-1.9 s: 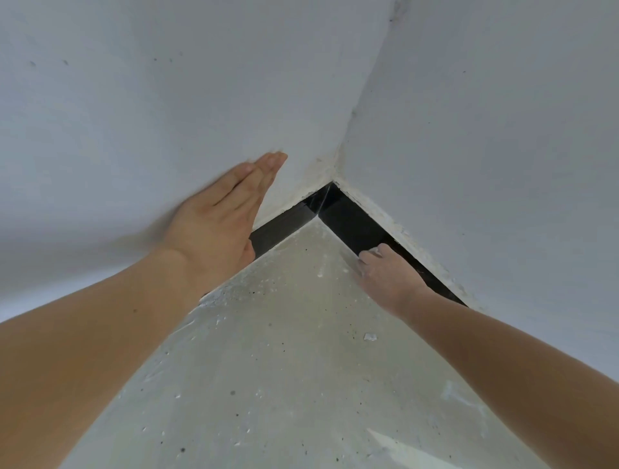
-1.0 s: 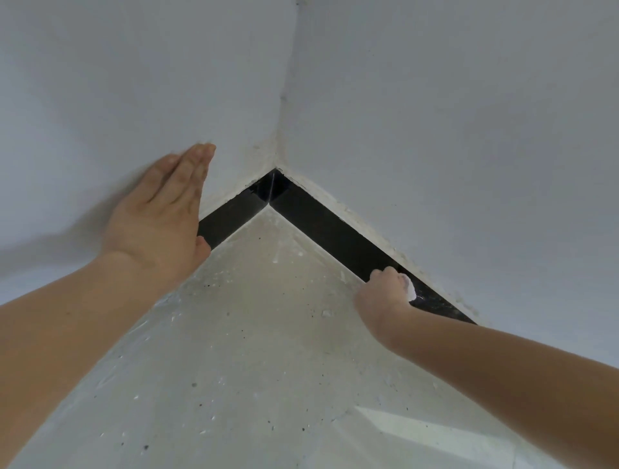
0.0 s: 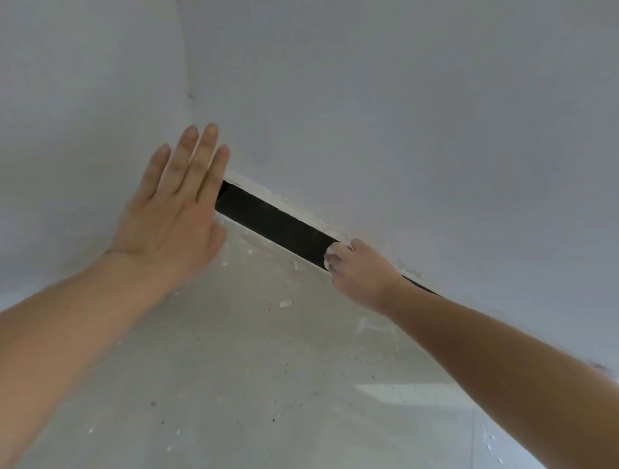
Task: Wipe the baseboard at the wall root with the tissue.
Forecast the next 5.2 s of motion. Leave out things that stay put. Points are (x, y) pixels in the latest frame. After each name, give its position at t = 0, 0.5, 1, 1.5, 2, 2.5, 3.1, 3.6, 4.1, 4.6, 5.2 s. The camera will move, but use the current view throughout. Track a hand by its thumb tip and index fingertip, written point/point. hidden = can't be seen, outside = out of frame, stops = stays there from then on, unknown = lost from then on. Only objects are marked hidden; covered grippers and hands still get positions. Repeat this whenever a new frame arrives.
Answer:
white tissue: (332, 255) (328, 253) (342, 268) (338, 269) (368, 279) (398, 290) (350, 259) (388, 283) (425, 306) (438, 306) (494, 353)
left hand: (211, 209)/(216, 136) (343, 144)/(379, 70) (348, 147)/(379, 73) (372, 158)/(376, 71) (403, 177)/(377, 71) (462, 188)/(366, 92) (451, 177)/(369, 88) (451, 175)/(369, 88) (451, 176)/(378, 99) (488, 196)/(434, 121) (510, 237)/(465, 165)
right hand: (364, 278)/(361, 278) (342, 293)/(339, 300) (365, 284)/(357, 285) (349, 285)/(347, 287) (418, 335)/(409, 336) (421, 304)/(404, 298) (363, 300)/(359, 298) (433, 352)/(414, 339) (447, 328)/(426, 315) (445, 335)/(435, 328) (507, 394)/(503, 397)

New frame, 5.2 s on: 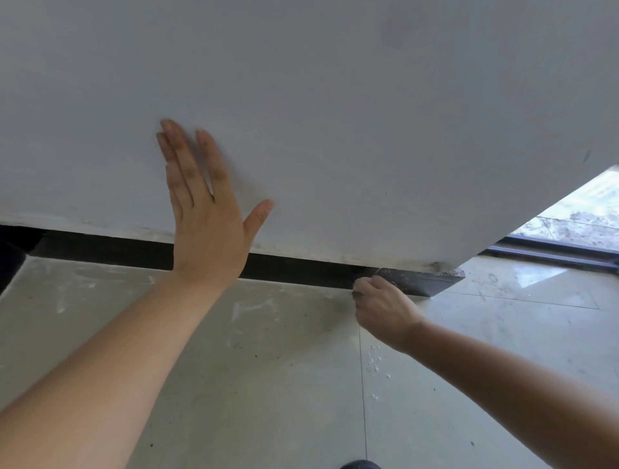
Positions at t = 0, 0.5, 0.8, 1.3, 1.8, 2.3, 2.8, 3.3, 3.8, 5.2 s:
white tissue: (360, 286) (402, 300) (428, 311) (402, 296) (444, 298) (390, 300) (400, 284) (453, 294) (353, 291) (257, 289)
left hand: (273, 187)/(191, 130) (278, 184)/(190, 135) (281, 179)/(189, 137) (284, 180)/(190, 138) (285, 181)/(190, 137) (287, 179)/(192, 140) (287, 181)/(191, 141) (286, 181)/(191, 141) (286, 180)/(189, 143) (244, 198)/(193, 135)
right hand: (377, 318)/(375, 322) (416, 319)/(407, 321) (434, 324)/(423, 315) (400, 295)/(401, 292) (439, 300)/(442, 295) (385, 313)/(385, 308) (388, 288)/(388, 289) (438, 300)/(444, 297) (357, 302)/(354, 297) (263, 302)/(260, 301)

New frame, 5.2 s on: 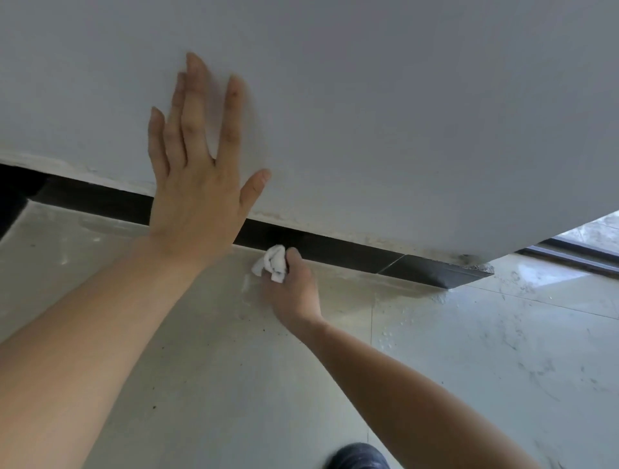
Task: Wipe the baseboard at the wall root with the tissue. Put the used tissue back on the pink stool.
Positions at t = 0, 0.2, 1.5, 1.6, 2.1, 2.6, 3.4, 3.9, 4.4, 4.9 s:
white tissue: (272, 263) (328, 267) (129, 264) (113, 263) (89, 218) (24, 266) hidden hidden hidden hidden
left hand: (272, 161)/(221, 77) (225, 139)/(168, 50) (115, 123)/(80, 39) (101, 129)/(69, 43) (1, 114)/outside outside unknown
right hand: (277, 278)/(274, 276) (325, 270)/(324, 271) (142, 241)/(134, 243) (120, 256)/(113, 245) (142, 236)/(129, 224) (45, 258)/(43, 259) unknown

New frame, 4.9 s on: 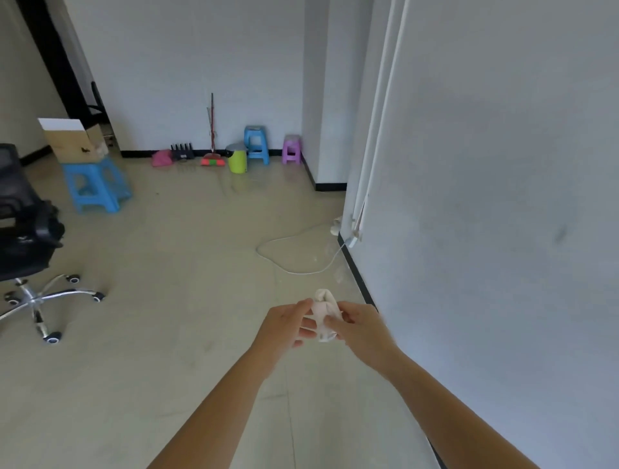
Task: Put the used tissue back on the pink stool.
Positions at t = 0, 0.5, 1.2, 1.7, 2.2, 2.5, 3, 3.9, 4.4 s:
white tissue: (325, 314) (252, 191) (251, 144) (236, 124) (254, 115) (257, 110) (268, 104) (285, 107) (289, 118)
left hand: (311, 303)/(323, 314) (249, 186)/(253, 195) (242, 149)/(245, 145) (233, 116)/(236, 121) (248, 114)/(251, 114) (253, 110)/(254, 109) (258, 106)/(259, 106) (282, 107)/(283, 107) (285, 119)/(285, 121)
right hand: (327, 320)/(329, 329) (253, 187)/(250, 196) (257, 138)/(253, 142) (237, 121)/(237, 123) (259, 109)/(258, 111) (260, 108)/(260, 106) (269, 103)/(269, 103) (287, 106)/(287, 106) (292, 117)/(292, 117)

